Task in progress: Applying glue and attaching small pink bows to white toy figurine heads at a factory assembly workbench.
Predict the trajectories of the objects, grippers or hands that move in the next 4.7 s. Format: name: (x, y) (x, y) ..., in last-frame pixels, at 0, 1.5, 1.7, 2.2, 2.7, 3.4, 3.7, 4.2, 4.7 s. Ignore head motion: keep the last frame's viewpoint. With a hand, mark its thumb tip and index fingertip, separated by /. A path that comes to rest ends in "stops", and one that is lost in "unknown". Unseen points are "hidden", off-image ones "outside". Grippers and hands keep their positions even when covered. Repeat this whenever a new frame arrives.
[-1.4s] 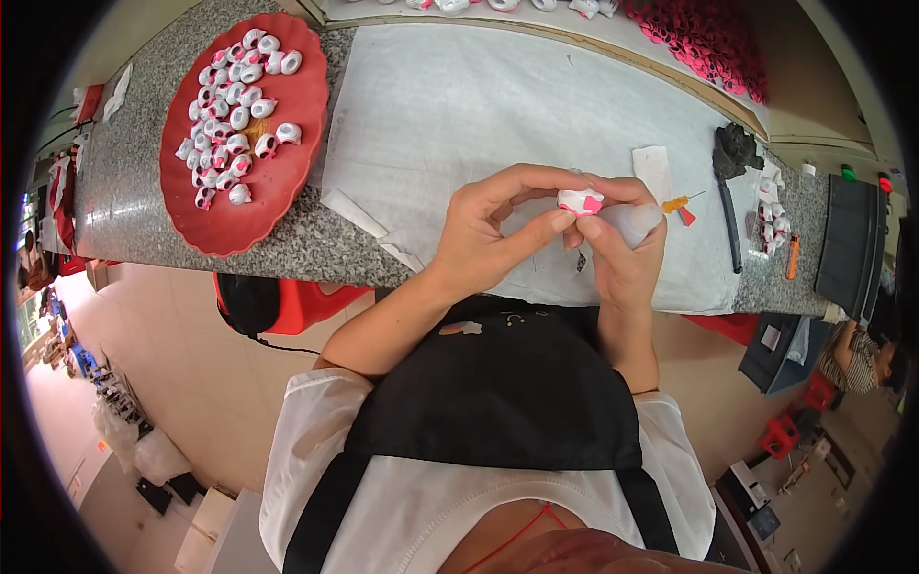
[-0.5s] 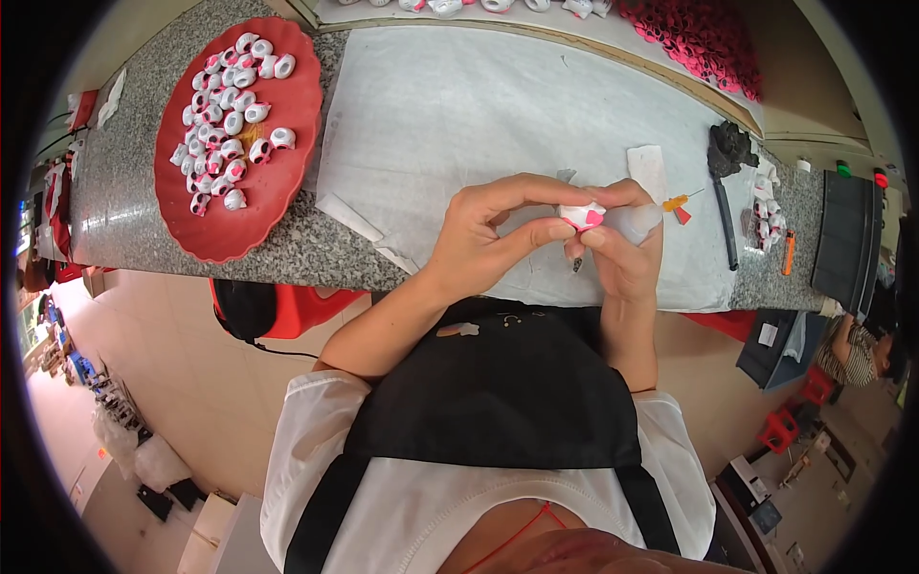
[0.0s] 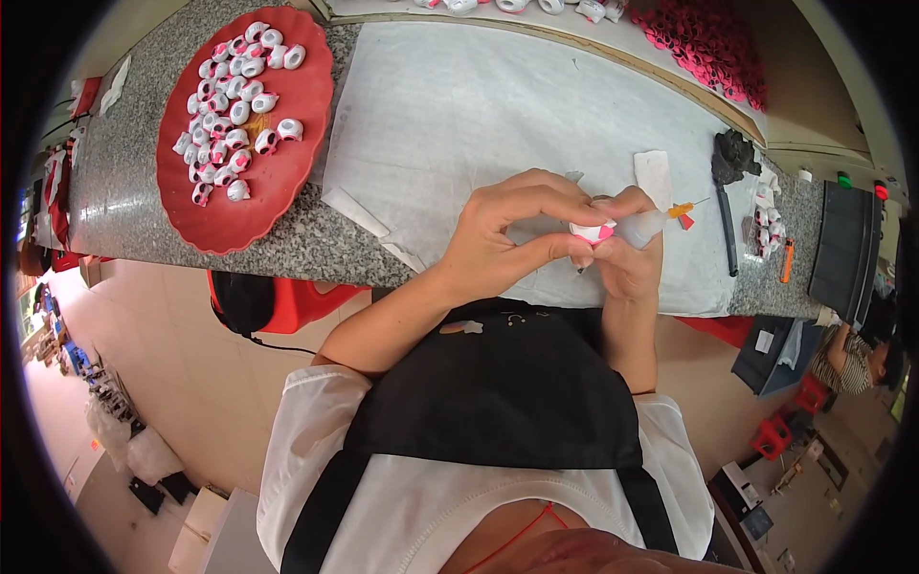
translucent glue bottle with orange nozzle: (643, 225) (708, 223) (726, 217) (694, 267) (663, 276) (668, 279) (669, 276) (669, 277) (662, 278)
white figurine head with pink bow: (592, 231) (182, 173) stops
white figurine head with pink bow: hidden (596, 91) (579, 166) (564, 176) (567, 179) (571, 183) (566, 177) (572, 184) (572, 186)
left hand: (580, 253)/(593, 222) (595, 68)/(607, 63) (577, 165)/(592, 145) (563, 200)/(571, 150) unknown
right hand: (599, 248)/(602, 211) (707, 242)/(716, 198) (732, 237)/(739, 203) (688, 303)/(728, 255) (613, 311)/(697, 276) (634, 306)/(701, 278) (643, 300)/(702, 274) (627, 304)/(701, 273) (616, 299)/(692, 269)

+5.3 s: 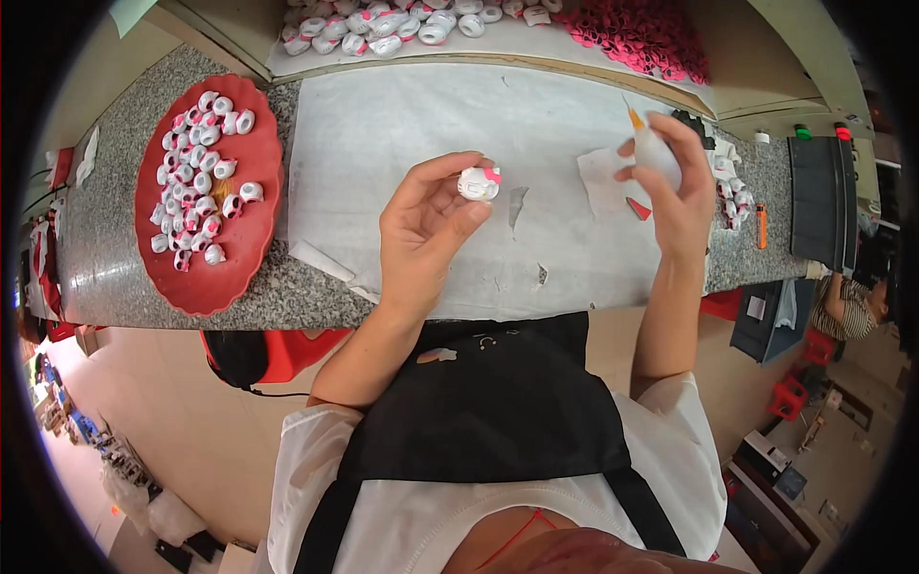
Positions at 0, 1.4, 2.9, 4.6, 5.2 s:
translucent glue bottle with orange nozzle: (655, 156) (605, 220) (586, 226) (622, 191) (572, 248)
small white tissue: (603, 182) (603, 182) (603, 182) (603, 182) (524, 198)
white figurine head with pink bow: (478, 182) (504, 186) (535, 216) (518, 193) (511, 194)
small pink and black plastic piece: hidden (555, 210) (533, 229) (524, 206) hidden
left hand: (487, 211)/(476, 159) (513, 216)/(505, 167) (522, 235)/(532, 201) (509, 208)/(510, 177) (509, 211)/(505, 179)
right hand: (637, 162)/(650, 137) (558, 213)/(562, 192) (535, 242)/(541, 199) (612, 186)/(617, 163) (535, 215)/(539, 204)

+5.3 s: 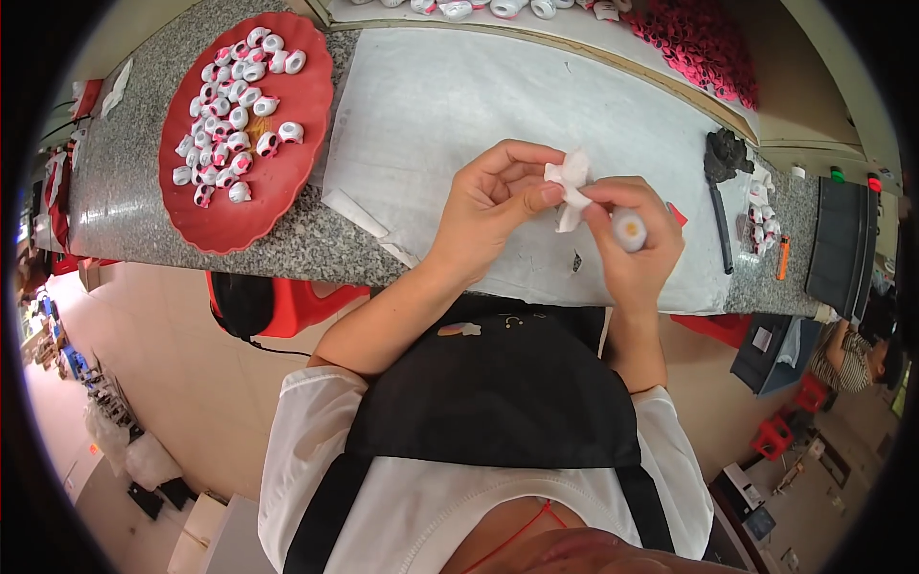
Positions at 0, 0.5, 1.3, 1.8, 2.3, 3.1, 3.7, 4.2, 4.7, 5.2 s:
translucent glue bottle with orange nozzle: (629, 230) (688, 220) (702, 237) (669, 207) (682, 200) (676, 211) (673, 258) (659, 263) stops
small white tissue: (570, 188) (612, 159) stops
white figurine head with pink bow: (554, 175) (266, 106) stops
white figurine head with pink bow: hidden hidden hidden (539, 125) (513, 149) (506, 155) (554, 168) (559, 173) stops
left hand: (557, 192)/(557, 158) (306, 102)/(289, 75) (622, 6)/outside (531, 138)/(540, 99) (502, 167)/(507, 124) (506, 174)/(496, 126) (550, 191)/(552, 140) (557, 198)/(558, 147) (553, 197)/(557, 148) (562, 201)/(566, 152)
right hand: (590, 202)/(602, 190) (653, 205)/(688, 169) (683, 240)/(702, 218) (662, 226)/(669, 178) (680, 219)/(688, 189) (671, 226)/(684, 197) (668, 282)/(703, 251) (631, 290)/(694, 257) stops

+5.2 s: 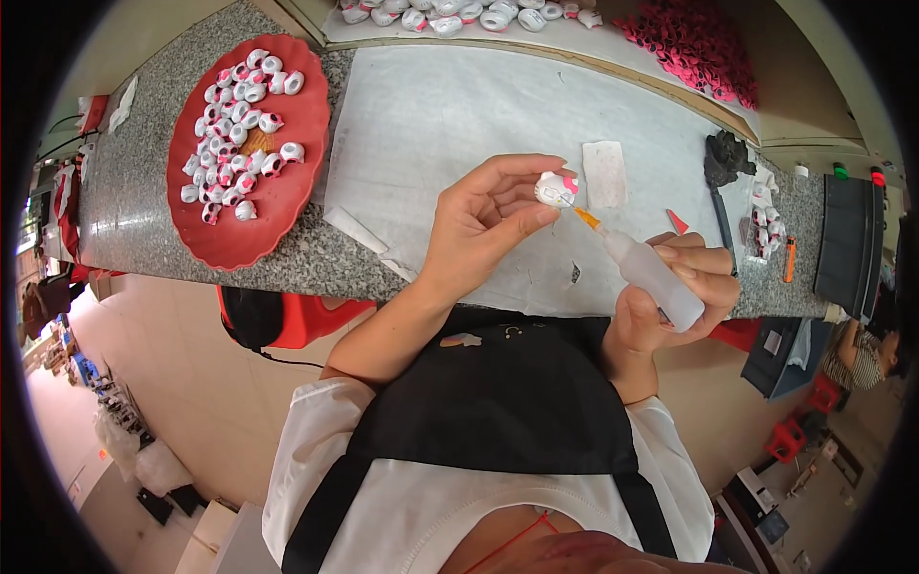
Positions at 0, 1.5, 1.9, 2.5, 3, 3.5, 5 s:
translucent glue bottle with orange nozzle: (653, 277) (665, 34) (680, 53) (634, 220) (635, 212) (619, 218) (648, 199)
white figurine head with pink bow: (556, 189) (520, 163) (520, 162) (558, 187) (566, 199) (570, 206) (547, 169)
small pink and black plastic piece: hidden hidden (634, 41) (564, 216) (567, 206) (564, 215) (551, 180)
left hand: (554, 213)/(557, 164) (523, 189)/(510, 141) (522, 185)/(509, 141) (543, 206)/(554, 171) (555, 217)/(565, 183) (552, 223)/(565, 188) (535, 179)/(541, 149)
right hand: (615, 298)/(685, 270) (639, 38)/(651, 20) (646, 50)/(651, 42) (581, 222)/(592, 214) (581, 211)/(597, 204) (562, 230)/(571, 186) (600, 188)/(608, 177)

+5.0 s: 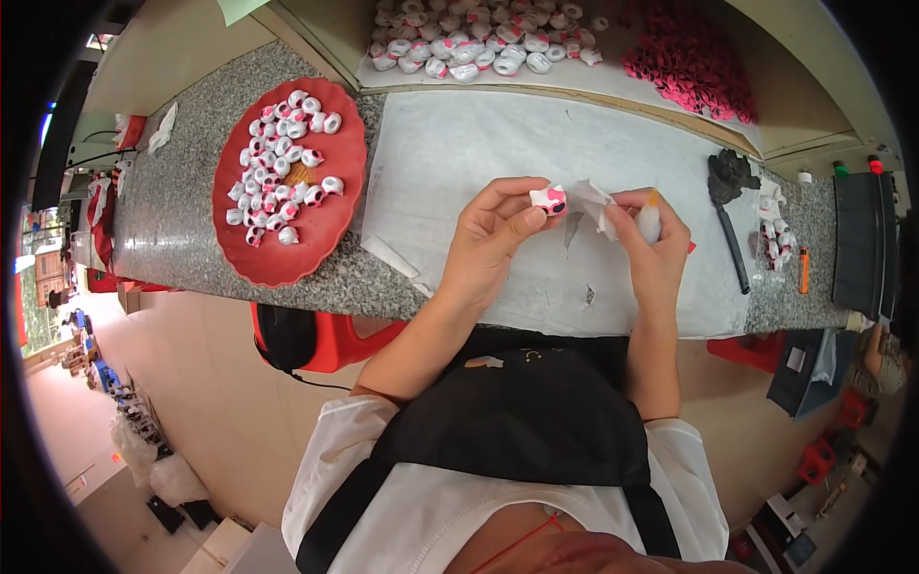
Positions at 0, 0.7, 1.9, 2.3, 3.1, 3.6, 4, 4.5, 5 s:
translucent glue bottle with orange nozzle: (649, 221) (678, 222) (664, 243) (646, 228) (644, 235) (671, 235) (668, 264) (636, 285) (634, 289)
small white tissue: (592, 204) (623, 205) stops
white figurine head with pink bow: (549, 199) (565, 194) hidden hidden hidden (331, 160) stops
white figurine head with pink bow: hidden hidden hidden hidden (587, 40) (551, 193) (546, 207) (551, 214) (551, 214)
small pink and black plastic piece: (556, 210) (571, 197) hidden hidden hidden hidden hidden hidden hidden
left hand: (541, 209)/(546, 182) (565, 211)/(568, 186) (315, 191)/(309, 145) (547, 61)/(579, 38) (583, 52)/(591, 31) (533, 196)/(549, 169) (546, 229)/(542, 183) (550, 235)/(547, 192) (551, 237)/(547, 192)
right hand: (605, 214)/(612, 204) (640, 207)/(645, 192) (627, 251)/(642, 198) (621, 232)/(631, 201) (627, 256)/(647, 215) (657, 254)/(668, 212) (655, 271)/(694, 245) (596, 307)/(659, 275) (591, 305)/(656, 276)

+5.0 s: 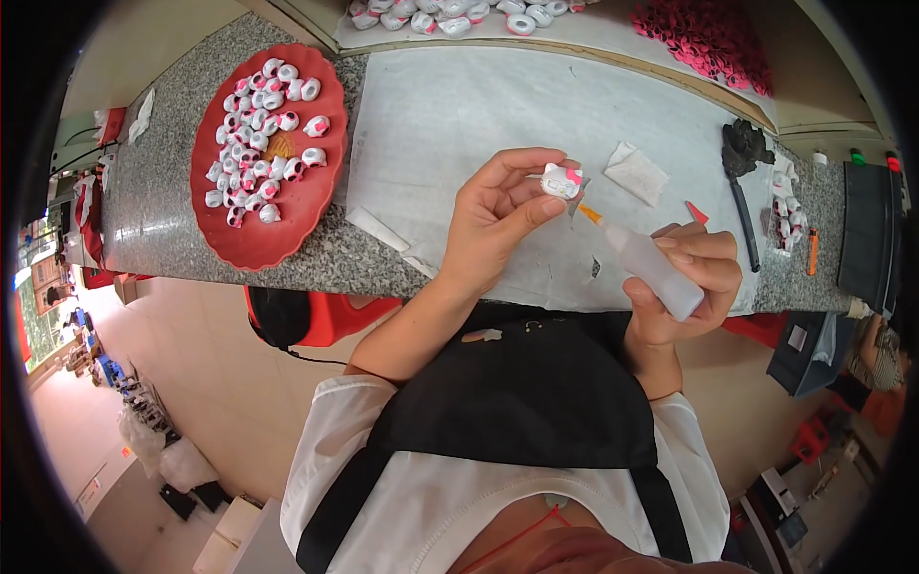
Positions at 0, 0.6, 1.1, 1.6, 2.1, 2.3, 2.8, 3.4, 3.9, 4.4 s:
translucent glue bottle with orange nozzle: (655, 270) (657, 269) (657, 269) (658, 272) (707, 91) (668, 7) (717, 34) (652, 215) (641, 212) (621, 223)
white figurine head with pink bow: (561, 181) (567, 186) (571, 191) (567, 191) (545, 173) (554, 171) (549, 168) (561, 181) (569, 196) (573, 201)
left hand: (561, 206)/(557, 156) (566, 209)/(563, 161) (572, 218)/(571, 169) (568, 214)/(571, 171) (550, 198)/(545, 151) (555, 196)/(551, 153) (552, 193)/(547, 150) (560, 204)/(557, 161) (564, 214)/(566, 177) (563, 216)/(572, 181)
right hand: (606, 284)/(680, 257) (609, 283)/(683, 259) (604, 280)/(681, 258) (612, 277)/(680, 256) (692, 92)/(698, 71) (653, 15)/(668, 6) (689, 32)/(686, 26) (602, 215)/(611, 203) (589, 209)/(598, 201) (572, 229)/(586, 184)

